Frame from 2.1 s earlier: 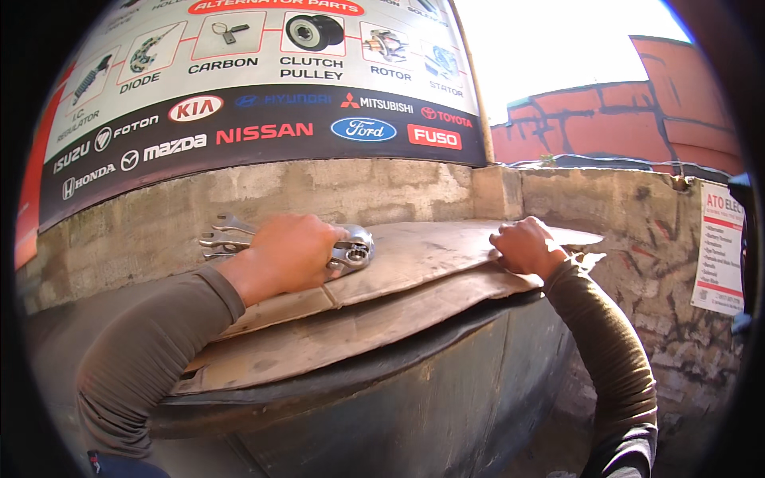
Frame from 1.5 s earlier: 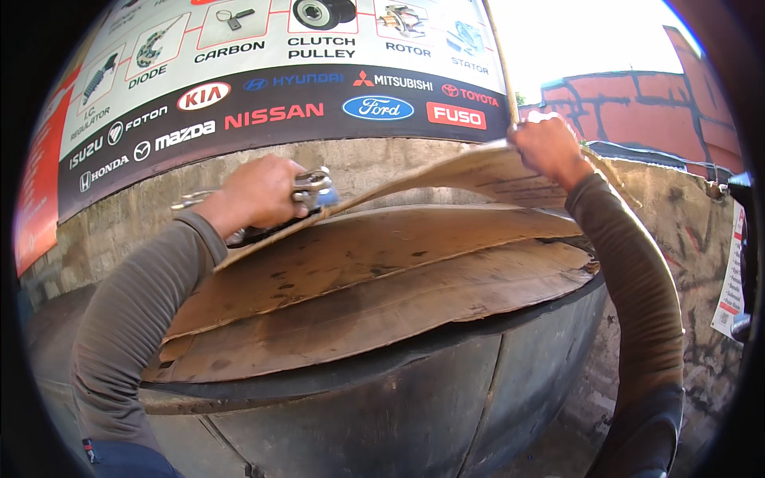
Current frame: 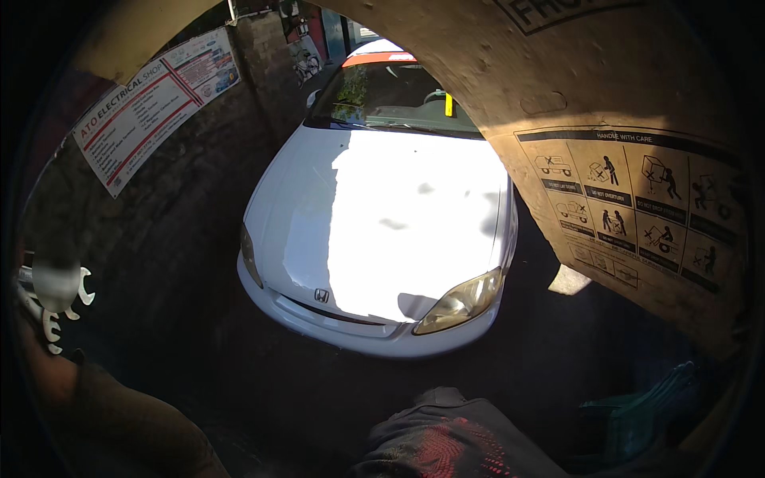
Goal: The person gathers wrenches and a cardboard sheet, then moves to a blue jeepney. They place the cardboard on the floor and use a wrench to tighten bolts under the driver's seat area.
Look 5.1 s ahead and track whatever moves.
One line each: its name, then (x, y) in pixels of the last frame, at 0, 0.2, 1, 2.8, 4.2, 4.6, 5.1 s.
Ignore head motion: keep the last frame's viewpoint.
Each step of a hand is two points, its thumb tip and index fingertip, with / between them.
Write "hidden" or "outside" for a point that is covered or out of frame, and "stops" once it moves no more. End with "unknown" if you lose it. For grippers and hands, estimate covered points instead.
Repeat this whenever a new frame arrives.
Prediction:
large flattened Panasonic cardboard sheet: hidden (685, 193) hidden (726, 272) hidden hidden hidden
bunch of steel wrenches: hidden (211, 223) (577, 239) hidden hidden hidden hidden

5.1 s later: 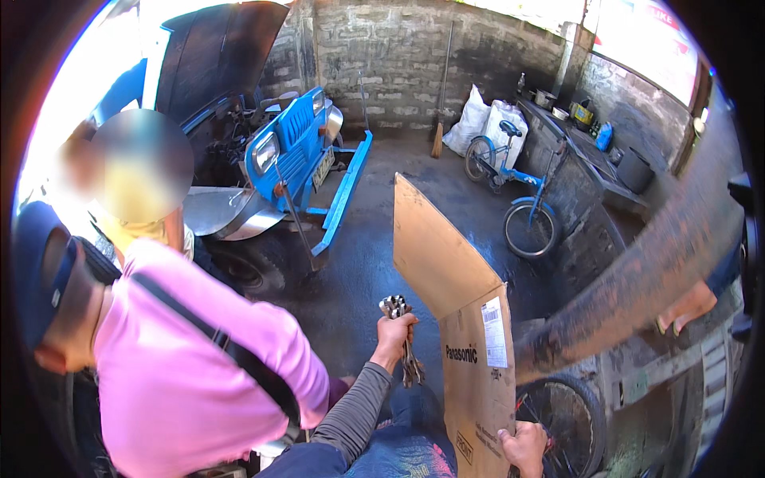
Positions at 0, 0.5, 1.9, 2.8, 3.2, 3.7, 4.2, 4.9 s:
large flattened Panasonic cardboard sheet: (464, 323) (440, 187) (389, 81) (337, 94) (317, 98) (299, 100) (305, 112) (301, 104)
bunch of steel wrenches: (403, 338) (380, 221) (381, 84) (330, 87) (314, 98) (300, 101) (301, 103) (299, 97)
left hand: (413, 318)/(411, 313) (387, 209)/(385, 207) (386, 79)/(384, 83) (327, 83)/(329, 87) (308, 94)/(311, 97) (297, 100)/(298, 100) (299, 101)/(300, 102) (297, 95)/(298, 95)
right hand: (501, 432)/(510, 432) (473, 250)/(483, 255) (414, 88)/(419, 87) (356, 90)/(357, 91) (335, 97)/(336, 98) (317, 99)/(318, 99) (359, 114)/(360, 116) (349, 101)/(351, 101)

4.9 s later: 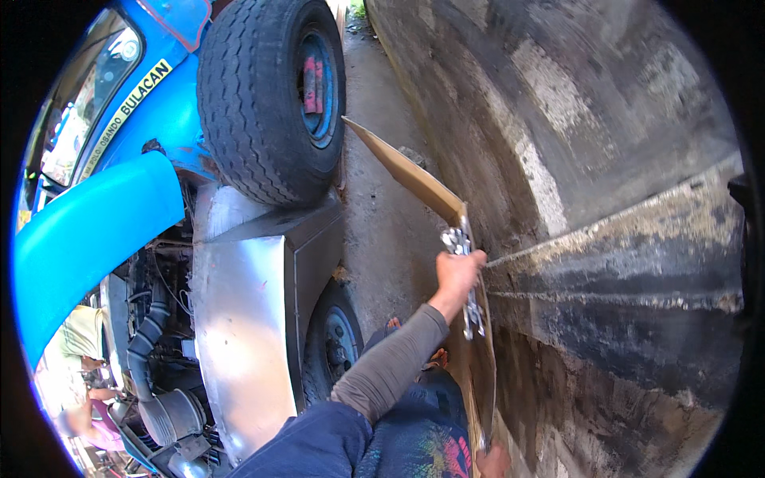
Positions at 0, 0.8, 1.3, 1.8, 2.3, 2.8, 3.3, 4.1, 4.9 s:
large flattened Panasonic cardboard sheet: (469, 275) (457, 159) (453, 137) (454, 151) (448, 151) (448, 143) (441, 147) (413, 198) (398, 243)
bunch of steel wrenches: (464, 277) (351, 86) (340, 40) (333, 52) (334, 54) (338, 64) (388, 139) (388, 260) (340, 240)
left hand: (478, 258)/(474, 264) (369, 77)/(364, 72) (355, 33)/(351, 33) (347, 49)/(344, 48) (348, 51)/(343, 51) (353, 60)/(348, 59) (407, 129)/(402, 132) (404, 250)/(396, 254) (355, 234)/(347, 238)
right hand: (476, 447)/(490, 442) (473, 251)/(481, 261) (467, 208)/(474, 219) (472, 213)/(482, 223) (475, 207)/(485, 218) (469, 206)/(478, 215) (447, 194)/(457, 185) (431, 278)/(435, 276) (468, 402)/(460, 403)

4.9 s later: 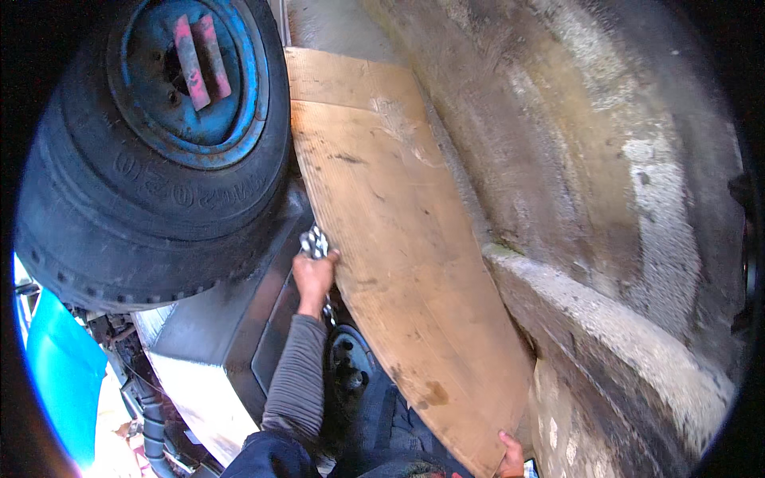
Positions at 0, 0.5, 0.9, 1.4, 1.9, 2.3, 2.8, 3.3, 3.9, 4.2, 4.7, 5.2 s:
large flattened Panasonic cardboard sheet: (400, 251) (421, 262) (452, 316) (491, 473) outside outside outside outside (451, 476) (450, 464) (440, 459) (422, 449)
bunch of steel wrenches: (318, 265) (351, 256) (477, 321) (434, 450) (390, 471) (395, 468) outside outside (302, 477) outside outside outside
left hand: (337, 253)/(328, 257) (361, 262)/(357, 258) (481, 343)/(470, 331) (451, 444)/(444, 440) (403, 461)/(398, 462) (403, 460)/(400, 459) outside outside (327, 477)/(336, 468) (310, 477)/(317, 471) outside/(323, 467) outside
right hand: (502, 432)/(493, 429) (490, 447)/(486, 437) outside outside outside outside outside outside outside outside outside (559, 441)/(559, 437)

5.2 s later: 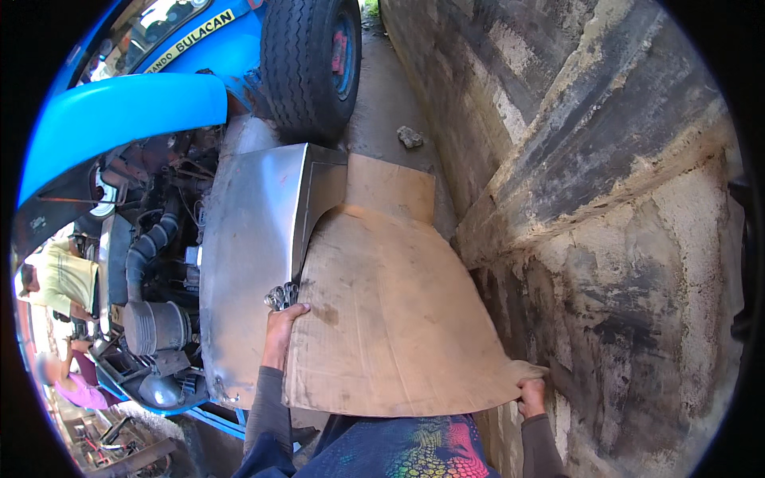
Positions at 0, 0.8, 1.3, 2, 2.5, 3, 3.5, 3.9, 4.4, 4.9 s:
large flattened Panasonic cardboard sheet: (388, 299) (385, 275) (384, 264) (405, 200) (411, 191) (399, 199) (397, 182) stops
bunch of steel wrenches: (282, 301) (300, 342) (300, 330) (365, 287) (419, 279) (419, 263) (407, 255) (400, 253) (350, 358) (289, 409)
left hand: (306, 306)/(307, 304) (316, 328)/(311, 335) (316, 320)/(312, 324) (374, 265)/(368, 269) (423, 266)/(419, 272) (423, 248)/(420, 254) (416, 240)/(412, 247) (408, 232)/(406, 241) (319, 351)/(324, 343) (254, 412)/(262, 390)
right hand: (519, 379)/(518, 377) (485, 302)/(488, 284) (459, 276)/(458, 259) (462, 132)/(460, 120) (452, 136)/(444, 123) (439, 154)/(435, 142) (446, 277)/(448, 273) (443, 252)/(440, 249) (348, 332)/(347, 335) (289, 412)/(285, 399)

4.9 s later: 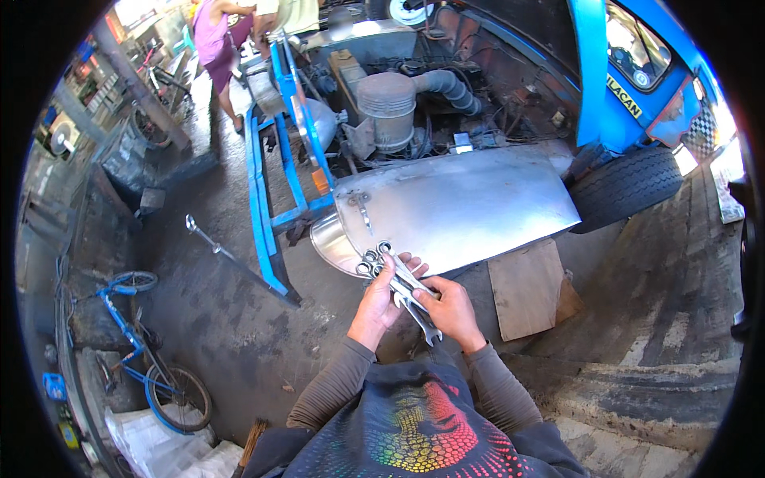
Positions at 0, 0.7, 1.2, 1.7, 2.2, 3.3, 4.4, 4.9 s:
bunch of steel wrenches: (400, 290) (424, 221) (428, 221) (431, 216) (435, 222) (435, 222) hidden hidden
small pair of steel wrenches: hidden hidden hidden (378, 277) (227, 321) (163, 185) (210, 73) (219, 71)
left hand: (386, 256)/(408, 257) (418, 214)/(421, 218) (428, 231)/(429, 238) (389, 271)/(390, 272) (224, 314)/(234, 311) (166, 185)/(167, 191) (211, 72)/(211, 77) (215, 67)/(221, 68)
right hand: (416, 296)/(420, 286) (456, 219)/(459, 214) (450, 216)/(450, 210) (431, 219)/(429, 210) (240, 333)/(240, 327) (186, 167)/(194, 167) (204, 86)/(208, 88) (214, 77)/(217, 79)

